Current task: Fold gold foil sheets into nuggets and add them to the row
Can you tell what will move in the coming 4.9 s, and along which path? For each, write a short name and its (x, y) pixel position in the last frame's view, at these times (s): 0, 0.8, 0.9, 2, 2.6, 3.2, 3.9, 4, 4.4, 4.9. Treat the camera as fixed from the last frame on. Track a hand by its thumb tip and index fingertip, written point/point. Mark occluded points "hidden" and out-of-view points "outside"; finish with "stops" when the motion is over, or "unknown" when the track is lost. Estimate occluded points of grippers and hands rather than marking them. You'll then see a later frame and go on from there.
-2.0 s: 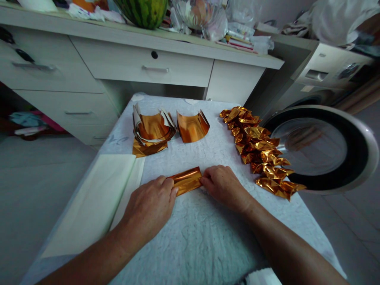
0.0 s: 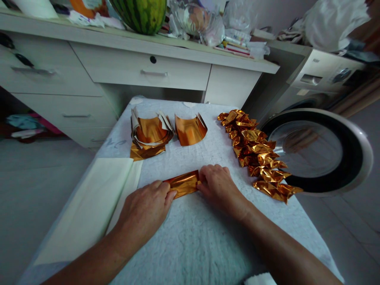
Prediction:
gold foil sheet with white backing: (183, 184) (178, 186) (178, 186) (181, 185) (183, 185) (185, 183) (182, 184) (183, 184) (185, 181) (189, 174)
left hand: (171, 191)/(166, 196) (164, 192)/(165, 195) (164, 194)/(167, 197) (168, 217)/(174, 207) (165, 216)/(170, 214) (180, 198)/(181, 197) (178, 192)/(176, 201) (176, 192)/(175, 199) (173, 186)/(174, 190) (172, 186)/(179, 179)
right hand: (199, 184)/(201, 183) (178, 192)/(187, 188) (178, 193)/(187, 187) (187, 189)/(191, 172) (202, 185)/(203, 160) (191, 194)/(190, 191) (184, 193)/(185, 194) (189, 188)/(189, 189) (204, 173)/(202, 167) (207, 172)/(207, 173)

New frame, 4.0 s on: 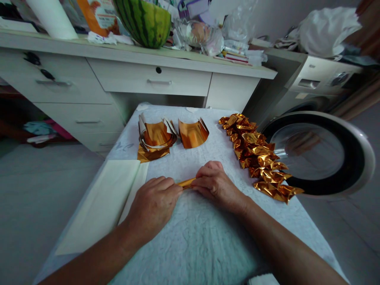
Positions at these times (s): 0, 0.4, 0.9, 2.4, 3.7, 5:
gold foil sheet with white backing: (186, 184) (188, 181) (192, 174) (185, 185) (185, 172) (191, 188)
left hand: (180, 191)/(179, 198) (177, 185)/(178, 190) (176, 185)/(183, 179) (174, 176)/(172, 169) (174, 177)/(173, 176) (177, 189)/(184, 186)
right hand: (192, 188)/(192, 189) (206, 173)/(204, 167) (208, 172)/(209, 173) (203, 179)/(208, 176) (201, 175)/(199, 175) (203, 179)/(203, 171)

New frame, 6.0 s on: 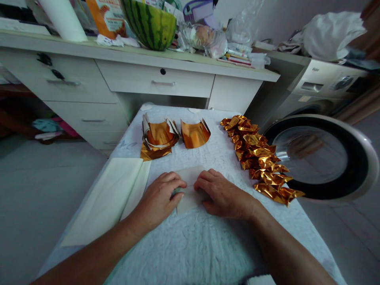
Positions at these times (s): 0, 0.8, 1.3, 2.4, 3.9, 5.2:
gold foil sheet with white backing: (190, 190) (189, 187) (188, 182) stops
left hand: (181, 193)/(187, 189) (181, 193)/(186, 190) (170, 189)/(186, 186) (174, 186)/(171, 181) (174, 185)/(175, 180) (174, 184)/(175, 179)
right hand: (207, 203)/(196, 193) (201, 200)/(198, 199) (198, 186)/(196, 189) (198, 184)/(197, 185) (196, 181)/(196, 183) (196, 181)/(196, 184)

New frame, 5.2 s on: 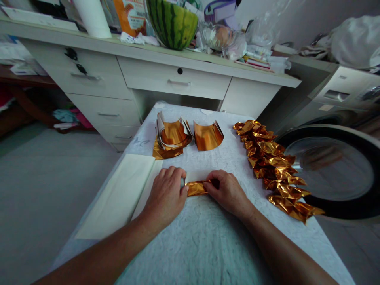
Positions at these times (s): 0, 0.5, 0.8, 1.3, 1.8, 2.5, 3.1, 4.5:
left hand: (184, 186)/(185, 181) (183, 186)/(185, 179) (183, 186)/(187, 180) (189, 195)/(193, 197) (198, 209)/(198, 190) (198, 208)/(199, 191) (197, 208)/(198, 192) (186, 217)/(191, 199)
right hand: (207, 184)/(207, 188) (206, 184)/(207, 188) (206, 184)/(207, 188) (207, 185)/(207, 187) (213, 182)/(211, 176) (215, 181)/(216, 178) (205, 187)/(200, 189) (205, 192)/(201, 172)

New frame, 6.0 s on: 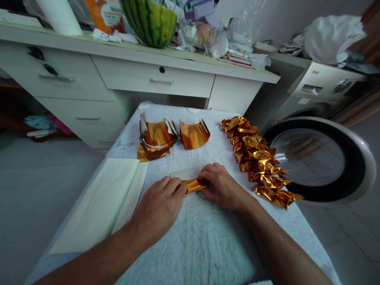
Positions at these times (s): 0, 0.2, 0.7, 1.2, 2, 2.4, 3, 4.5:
left hand: (181, 195)/(185, 191) (173, 192)/(181, 191) (178, 189)/(185, 179) (179, 191)/(184, 185) (185, 191)/(185, 195) (185, 189)/(186, 193) (183, 189)/(185, 191) (186, 187)/(194, 186)
right hand: (204, 188)/(199, 186) (205, 187)/(199, 186) (203, 186)/(199, 188) (199, 195)/(193, 194) (197, 192)/(197, 192) (196, 187)/(198, 190) (196, 186)/(199, 190) (195, 185)/(198, 182)

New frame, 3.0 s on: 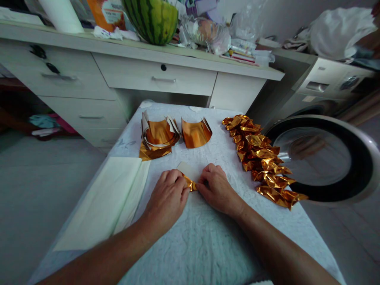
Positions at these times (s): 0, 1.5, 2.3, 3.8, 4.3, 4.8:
left hand: (186, 188)/(187, 190) (188, 186)/(196, 185) (187, 188)/(196, 185) (176, 178)/(180, 161) (179, 176)/(176, 161) (173, 187)/(182, 165)
right hand: (198, 185)/(201, 189) (197, 184)/(201, 181) (197, 185)/(200, 167) (197, 187)/(198, 171) (202, 176)/(201, 165) (205, 171)/(205, 167)

